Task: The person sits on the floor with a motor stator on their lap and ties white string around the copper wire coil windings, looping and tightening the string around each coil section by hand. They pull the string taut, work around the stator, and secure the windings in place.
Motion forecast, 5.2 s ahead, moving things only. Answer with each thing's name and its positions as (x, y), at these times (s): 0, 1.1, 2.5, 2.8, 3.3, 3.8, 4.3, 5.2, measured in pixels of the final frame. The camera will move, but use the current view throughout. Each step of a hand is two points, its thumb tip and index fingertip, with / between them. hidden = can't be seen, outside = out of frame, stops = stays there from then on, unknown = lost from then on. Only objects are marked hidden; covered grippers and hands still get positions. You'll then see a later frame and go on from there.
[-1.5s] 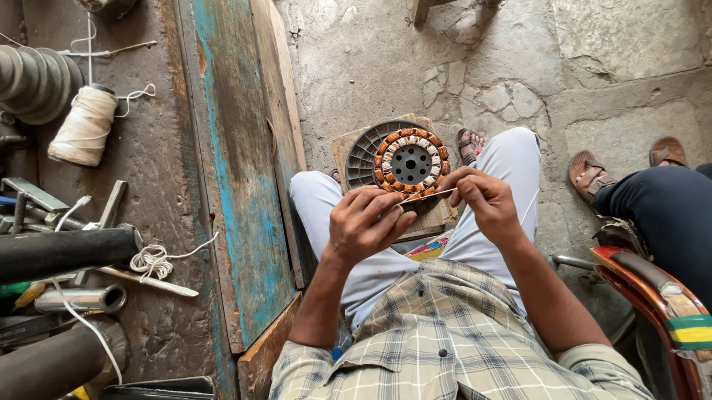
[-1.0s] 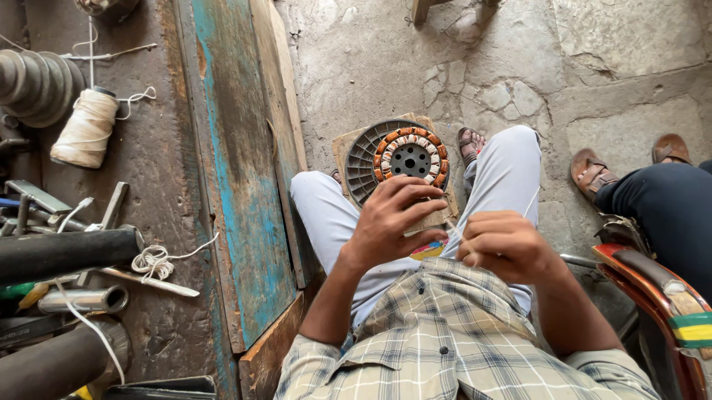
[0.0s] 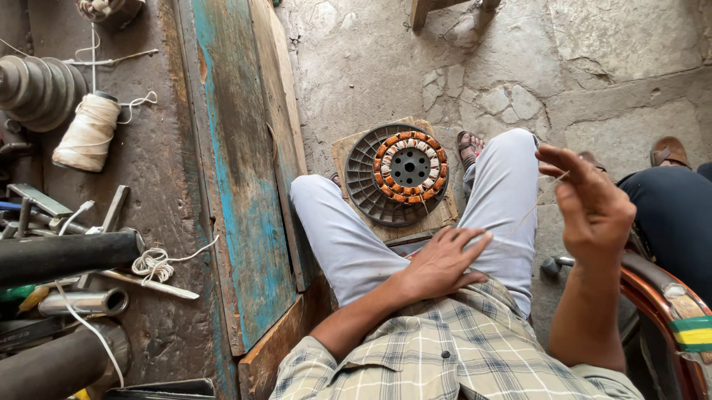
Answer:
length of white binding string: (523, 216) (497, 223) (454, 232) (447, 232) (445, 225) (438, 225) (437, 222) (435, 219)
left hand: (489, 275)/(487, 231) (491, 258)/(489, 253) (457, 240)/(458, 226) (439, 227)/(440, 214) (418, 214)/(414, 210) (420, 211)/(419, 213) (417, 205)/(415, 207) (426, 220)/(421, 214)
right hand: (560, 181)/(558, 152) (516, 211)/(505, 177) (463, 219)/(458, 209) (453, 225)/(452, 212) (451, 209)/(450, 200) (441, 219)/(447, 213) (446, 204)/(448, 200) (448, 206)/(450, 201)

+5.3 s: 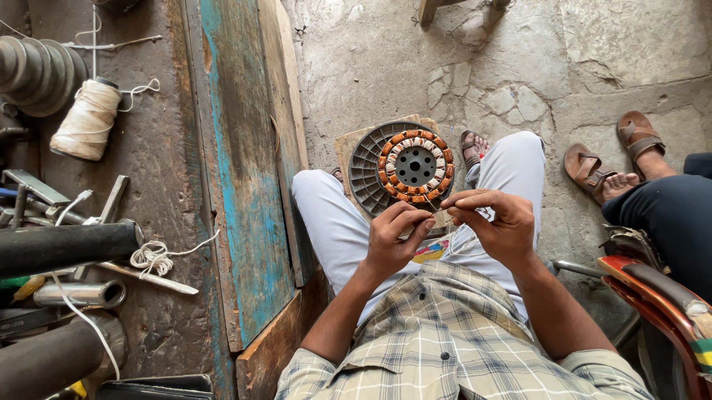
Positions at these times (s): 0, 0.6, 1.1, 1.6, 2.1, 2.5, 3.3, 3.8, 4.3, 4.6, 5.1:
length of white binding string: (444, 224) (460, 232) (455, 229) (458, 231) (457, 231) (455, 234) (526, 205) (462, 204) (481, 209) (465, 227) (450, 231)
left hand: (432, 223)/(428, 216) (421, 209)/(405, 180) (419, 208)/(405, 179) (419, 208)/(403, 180) (418, 210)/(403, 181) (432, 212)/(429, 204) (425, 193)/(428, 180) (433, 186)/(429, 178) (437, 192)/(439, 182) (436, 184)/(435, 176) (417, 168)/(418, 159)
right hand: (457, 209)/(460, 204) (440, 155)/(444, 151) (424, 158)/(426, 152) (411, 158)/(408, 150) (412, 174)/(406, 166) (414, 183)/(408, 171) (632, 184)/(647, 181) (478, 222)/(476, 217) (530, 227)/(524, 219) (504, 265)/(498, 250) (486, 284)/(482, 271)

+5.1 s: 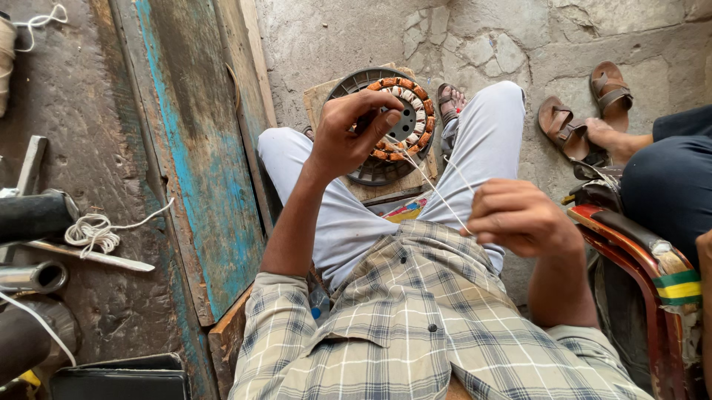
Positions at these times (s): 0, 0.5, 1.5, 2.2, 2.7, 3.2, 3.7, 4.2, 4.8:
length of white binding string: (434, 190) (487, 207) (444, 154) (423, 167) (427, 184) (416, 167) (415, 167) (421, 162) (421, 160)
left hand: (398, 119)/(399, 109) (408, 128)/(406, 127) (402, 150)/(398, 139) (403, 160)/(401, 142) (403, 167)/(402, 139) (406, 164)/(402, 141) (405, 164)/(400, 142) (405, 164)/(406, 144) (403, 161)/(407, 147)
right hand: (473, 246)/(468, 232) (491, 193)/(501, 162) (487, 183)/(497, 147) (428, 186)/(427, 187) (441, 224)/(432, 219) (466, 177)/(449, 205) (462, 174)/(446, 204) (477, 166)/(456, 194) (474, 174)/(455, 202)

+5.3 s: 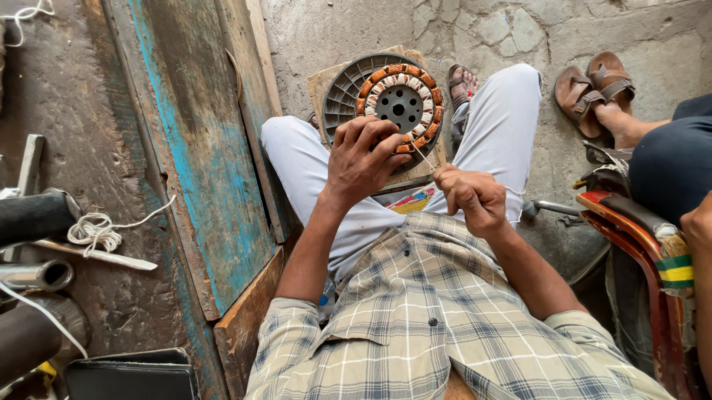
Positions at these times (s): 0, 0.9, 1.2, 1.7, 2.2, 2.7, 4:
length of white binding string: (425, 160) (448, 187) (459, 189) (533, 177) (491, 191) (479, 164) (487, 177)
left hand: (410, 157)/(405, 136) (443, 192)/(440, 176) (454, 213)/(448, 202) (485, 228)/(485, 208) (483, 240)/(476, 233) (472, 191)/(469, 178) (464, 226)/(474, 213)
right hand: (461, 191)/(454, 211) (459, 207)/(459, 201) (474, 179)/(477, 173) (591, 137)/(589, 106) (522, 180)/(507, 141) (488, 214)/(459, 157) (547, 104)/(544, 102)

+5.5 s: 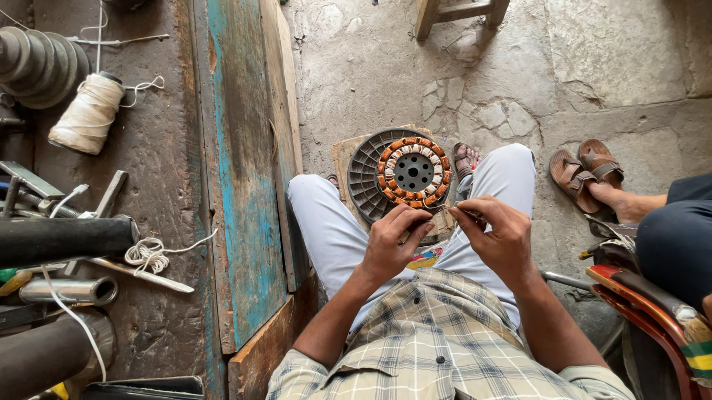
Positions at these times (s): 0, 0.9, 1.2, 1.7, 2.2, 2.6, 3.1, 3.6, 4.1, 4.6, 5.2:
length of white binding string: (438, 211) (449, 206) (449, 210) (453, 211) (455, 212) (451, 212) (468, 222) (460, 222) (442, 200) (405, 206) (435, 212)
left hand: (429, 226)/(427, 216) (410, 205)/(404, 204) (399, 206)/(395, 202) (404, 210)/(400, 207) (429, 214)/(424, 204) (419, 204)/(415, 191) (439, 185)/(429, 185) (425, 176)/(421, 181) (301, 195)/(321, 192) (315, 214)/(333, 211) (431, 184)/(428, 181)
right hand: (451, 211)/(459, 205) (449, 176)/(456, 175) (437, 160)/(444, 162) (416, 155)/(422, 152) (411, 174)/(414, 161) (459, 267)/(454, 257) (497, 269)/(491, 262) (512, 278)/(505, 271) (590, 203)/(591, 199) (465, 234)/(463, 217) (483, 233)/(489, 203)

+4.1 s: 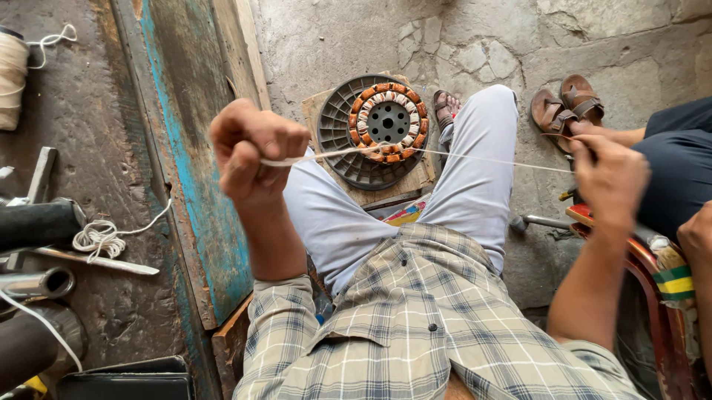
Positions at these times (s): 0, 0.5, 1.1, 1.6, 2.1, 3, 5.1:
length of white binding string: (417, 150) (376, 160) (410, 164) (431, 176) (423, 160) (479, 157) hidden
left hand: (243, 156)/(270, 151) (260, 177)/(285, 171) (404, 133)/(400, 129) (400, 126)/(396, 116) (399, 113)/(399, 101) (395, 142)/(405, 131) (401, 166)/(396, 139)
right hand: (574, 141)/(575, 137) (445, 186)/(442, 167) (464, 182)/(469, 149) (473, 172)/(484, 167) (482, 130)/(494, 128) (400, 162)/(403, 153) unknown

